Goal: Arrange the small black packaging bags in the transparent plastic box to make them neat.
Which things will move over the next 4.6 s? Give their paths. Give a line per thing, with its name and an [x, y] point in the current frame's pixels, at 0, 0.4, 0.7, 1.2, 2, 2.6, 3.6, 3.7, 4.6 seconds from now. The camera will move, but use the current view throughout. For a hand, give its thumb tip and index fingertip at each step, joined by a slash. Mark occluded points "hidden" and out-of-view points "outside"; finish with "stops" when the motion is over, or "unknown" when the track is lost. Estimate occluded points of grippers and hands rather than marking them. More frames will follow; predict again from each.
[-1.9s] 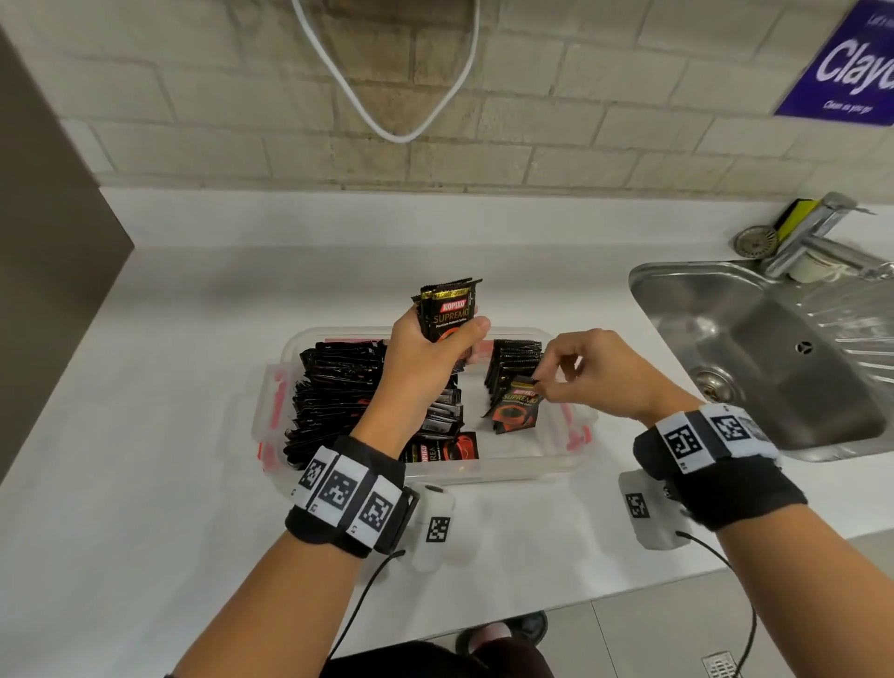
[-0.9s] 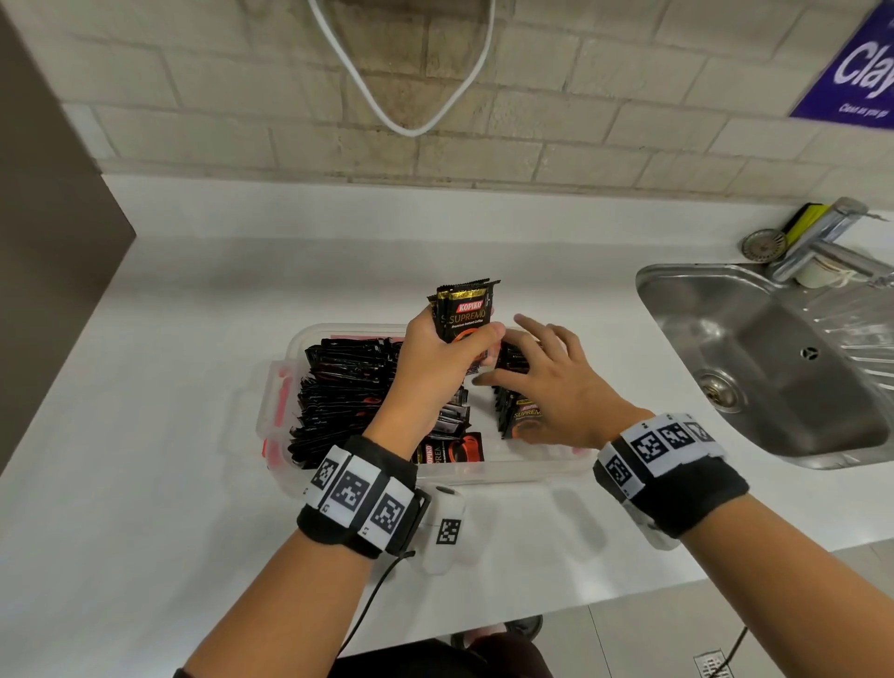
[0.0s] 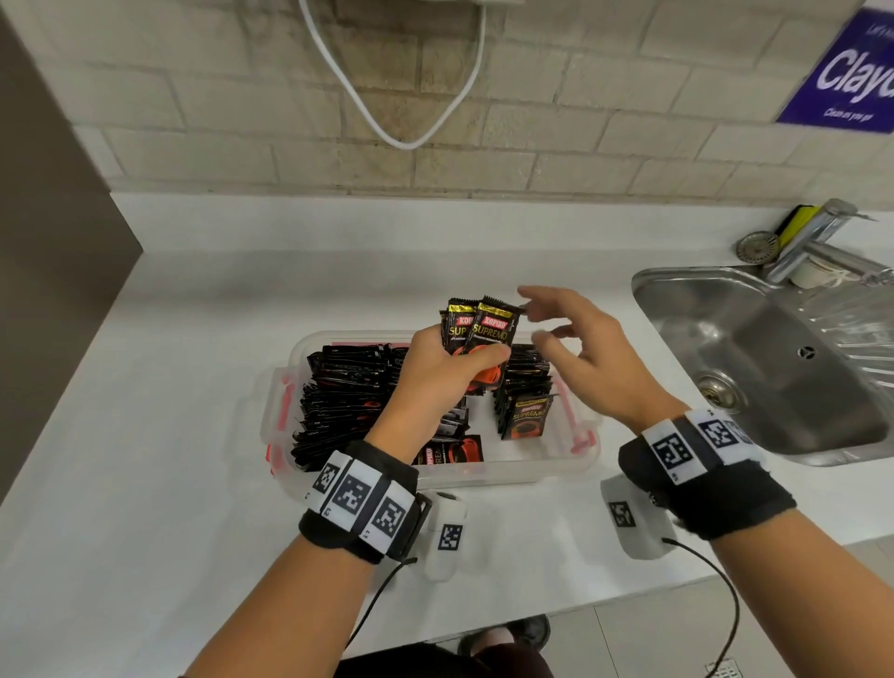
bunch of black coffee sachets: [472, 330] [488, 344] [488, 356] [464, 340] [489, 351] [488, 354] [484, 348] [466, 339] [468, 349]
black coffee sachet: [492, 340] [540, 352] [539, 368] [543, 412] [531, 424] [533, 424] [533, 424] [533, 424] hidden
black coffee sachet: hidden hidden hidden hidden [497, 355] [526, 357] [556, 359] [554, 367] [527, 437]
left hand: [508, 345]/[498, 332] [527, 370]/[517, 355] [523, 383]/[515, 364] [505, 355]/[494, 351] [503, 360]/[513, 358] [536, 365]/[526, 349] [526, 368]/[515, 360] [514, 349]/[505, 346] [469, 330]/[494, 328]
right hand: [533, 332]/[519, 293] [569, 316]/[560, 330] [565, 342]/[557, 343] [558, 385]/[555, 380] [549, 408]/[540, 394] [553, 343]/[545, 330] [582, 346]/[576, 337] [580, 350]/[577, 342] [542, 420]/[534, 396]

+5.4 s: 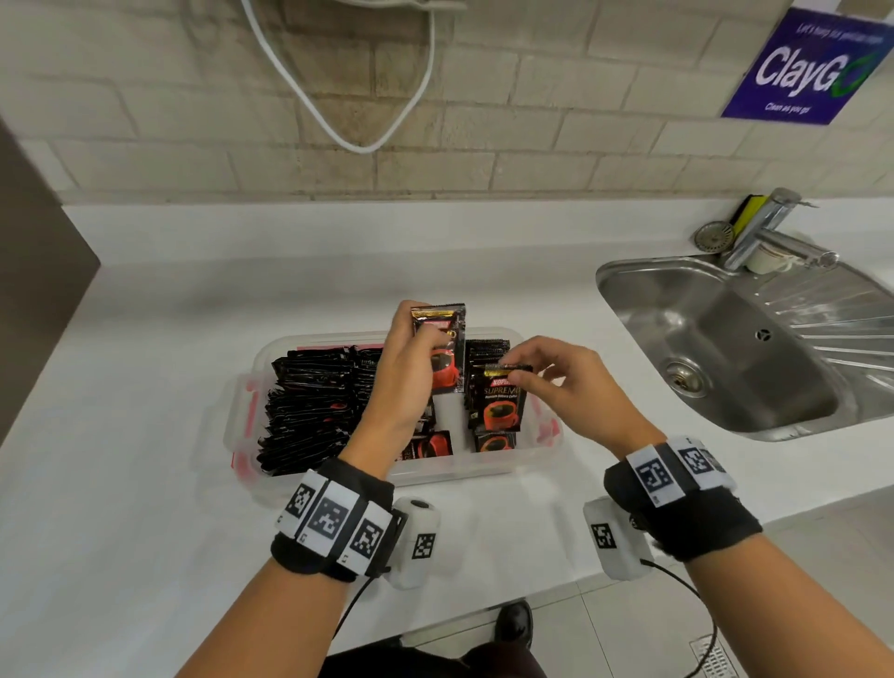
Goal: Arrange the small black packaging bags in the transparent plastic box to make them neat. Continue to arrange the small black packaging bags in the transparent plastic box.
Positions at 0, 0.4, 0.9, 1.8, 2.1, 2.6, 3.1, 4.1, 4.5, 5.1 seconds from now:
bunch of black coffee sachets: [441, 344] [492, 409] hidden hidden hidden hidden hidden hidden hidden hidden
left hand: [441, 332]/[445, 325] [495, 418]/[494, 401] [525, 411]/[487, 384] [462, 332]/[491, 349] [467, 336]/[494, 344] [471, 336]/[482, 346] [469, 337]/[475, 342] [462, 333]/[461, 337] [472, 334]/[465, 299] [401, 434]/[410, 386]
right hand: [510, 373]/[504, 365] [515, 398]/[497, 385] [518, 362]/[502, 380] [489, 422]/[474, 332] [487, 420]/[475, 332] [482, 414]/[475, 332] [479, 411]/[476, 332] [476, 410]/[481, 327] [481, 406]/[477, 322] [407, 430]/[420, 393]

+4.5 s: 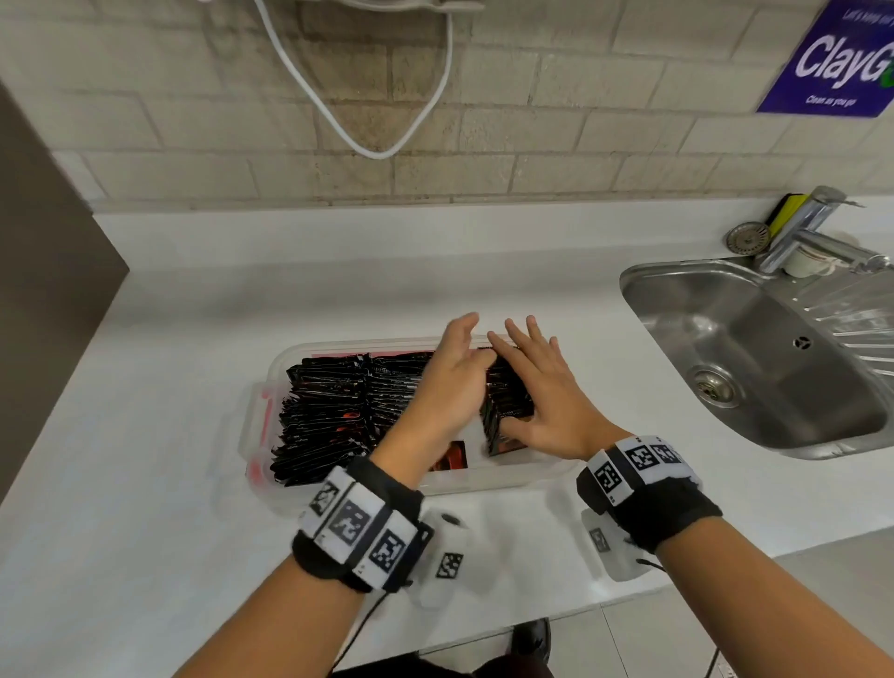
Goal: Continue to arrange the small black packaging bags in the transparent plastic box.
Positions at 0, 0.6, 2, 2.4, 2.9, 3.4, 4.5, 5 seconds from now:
bunch of black coffee sachets: hidden hidden [455, 318] [433, 303] [444, 309] [454, 339] [462, 364] [463, 356]
black coffee sachet: hidden hidden hidden hidden [451, 315] [495, 357] [515, 432] [511, 441]
black coffee sachet: hidden hidden hidden hidden hidden hidden [467, 378] [487, 384]
left hand: [487, 344]/[480, 307] [414, 445]/[424, 396] [377, 290]/[386, 290] [486, 315]/[489, 315] [450, 315]/[481, 305] [495, 341]/[500, 322] [484, 359]/[481, 354] [509, 367]/[500, 347]
right hand: [497, 418]/[493, 331] [420, 441]/[434, 404] [485, 339]/[484, 329] [473, 337]/[474, 336] [481, 330]/[481, 304] [500, 325]/[492, 301] [517, 429]/[503, 394] [516, 363]/[505, 332]

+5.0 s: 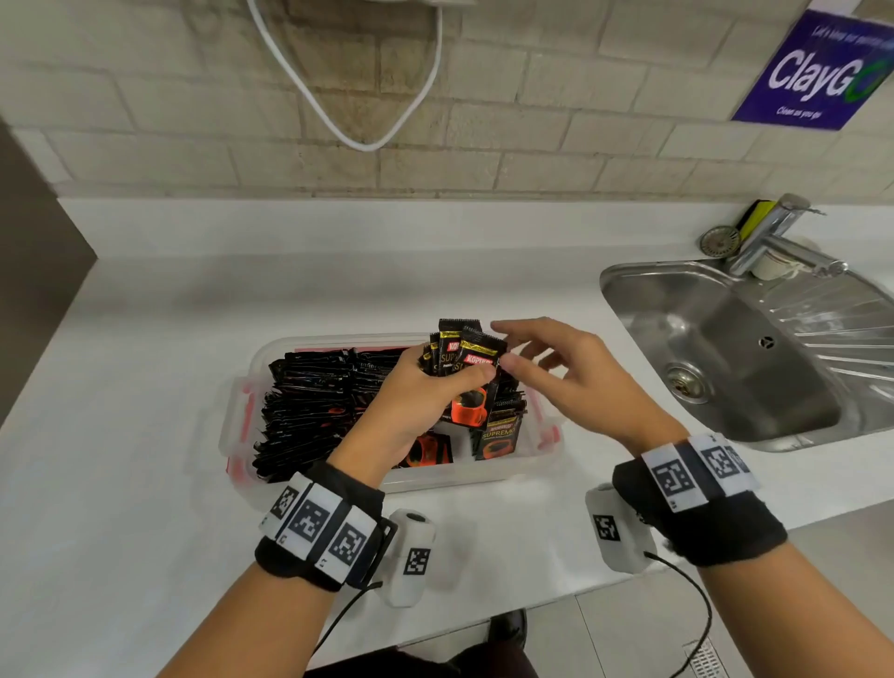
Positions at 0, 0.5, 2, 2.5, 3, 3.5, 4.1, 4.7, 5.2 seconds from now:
bunch of black coffee sachets: [451, 352] [437, 346] [432, 363] [471, 391] [461, 376] [455, 377] [470, 390] [456, 360] [478, 375]
black coffee sachet: [475, 380] [509, 384] hidden hidden hidden hidden hidden hidden hidden
black coffee sachet: hidden hidden [495, 405] [495, 433] [492, 439] [492, 439] hidden hidden hidden
left hand: [496, 363]/[489, 344] [465, 336]/[476, 341] [459, 343]/[463, 352] [497, 387]/[495, 407] [487, 371]/[487, 383] [497, 354]/[495, 366] [486, 374]/[470, 361] [475, 345]/[474, 354] [518, 352]/[507, 376]
right hand: [503, 359]/[492, 329] [530, 357]/[526, 347] [521, 376]/[516, 371] [513, 422]/[502, 403] [506, 397]/[494, 370] [498, 366]/[491, 357] [517, 415]/[509, 394] [508, 396]/[493, 344] [516, 380]/[509, 363]

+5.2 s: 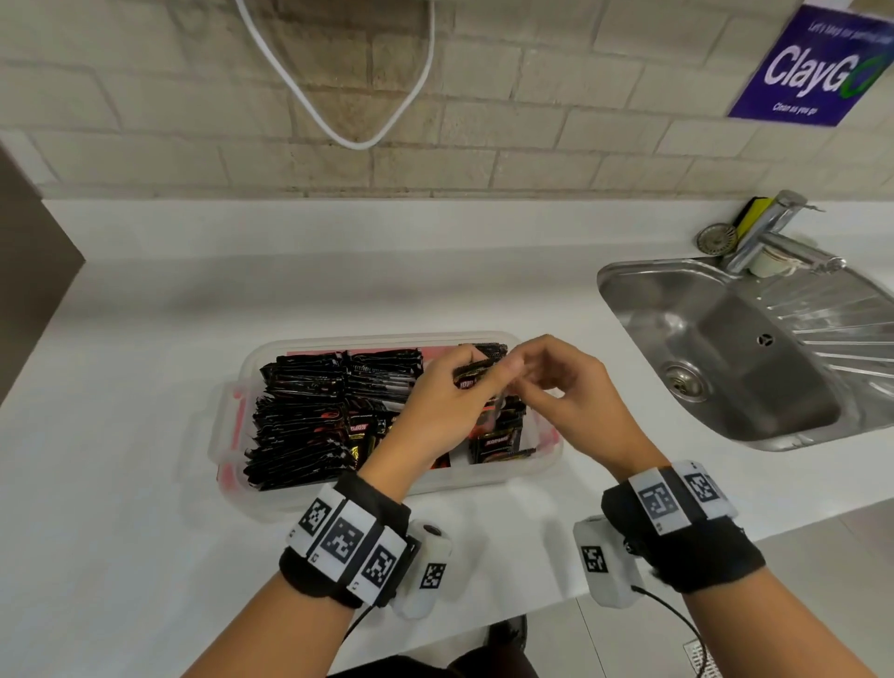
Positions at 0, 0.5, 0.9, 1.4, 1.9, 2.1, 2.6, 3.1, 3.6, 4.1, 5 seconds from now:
bunch of black coffee sachets: [475, 377] [450, 358] [453, 382] [476, 397] [489, 412] [496, 427] hidden hidden hidden hidden hidden
black coffee sachet: hidden [508, 410] [497, 441] [497, 446] hidden hidden hidden hidden hidden hidden hidden
left hand: [515, 354]/[504, 378] [479, 341]/[475, 357] [470, 374]/[484, 362] [495, 383]/[495, 375] [490, 409]/[516, 397] [496, 436]/[516, 407] [515, 453]/[487, 426] [468, 340]/[471, 347] [462, 346]/[486, 357] [457, 343]/[488, 354] [453, 316]/[452, 327]
right hand: [513, 382]/[506, 365] [536, 389]/[534, 383] [519, 432]/[517, 425] [516, 434]/[517, 429] [518, 430]/[519, 426] [523, 426]/[523, 420] [515, 397]/[497, 376] [483, 382]/[477, 339] [474, 392]/[479, 344] [474, 391]/[479, 344] [470, 383]/[481, 337]

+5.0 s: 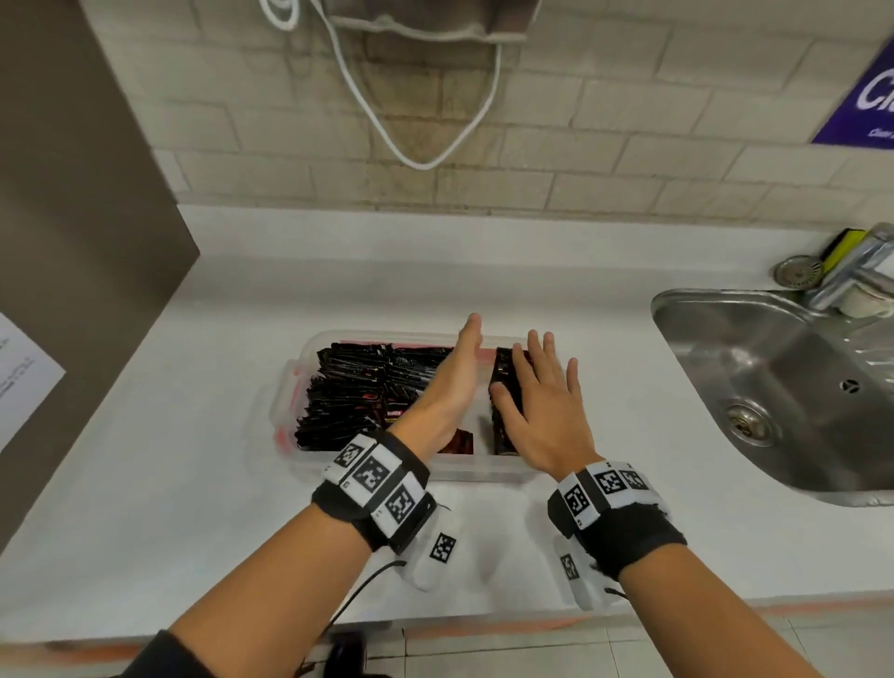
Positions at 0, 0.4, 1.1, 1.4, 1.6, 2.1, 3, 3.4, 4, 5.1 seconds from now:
thick stack of black coffee sachets: hidden [437, 373] [437, 373] [437, 373] [439, 379] [443, 380] [410, 298] [447, 329] [498, 363] [580, 366]
left hand: [484, 318]/[487, 330] [410, 398]/[433, 356] [425, 388]/[434, 358] [428, 389]/[444, 353] [424, 398]/[437, 366] [421, 399]/[456, 352] [420, 331]/[419, 280] [462, 362]/[481, 312] [511, 405]/[500, 330] [516, 353]/[523, 338]
right hand: [496, 382]/[514, 343] [442, 415]/[430, 409] [430, 410]/[431, 399] [434, 411]/[437, 402] [434, 412]/[440, 417] [447, 412]/[443, 426] [448, 405]/[424, 386] [471, 303]/[455, 290] [474, 354]/[472, 331] [544, 361]/[542, 338]

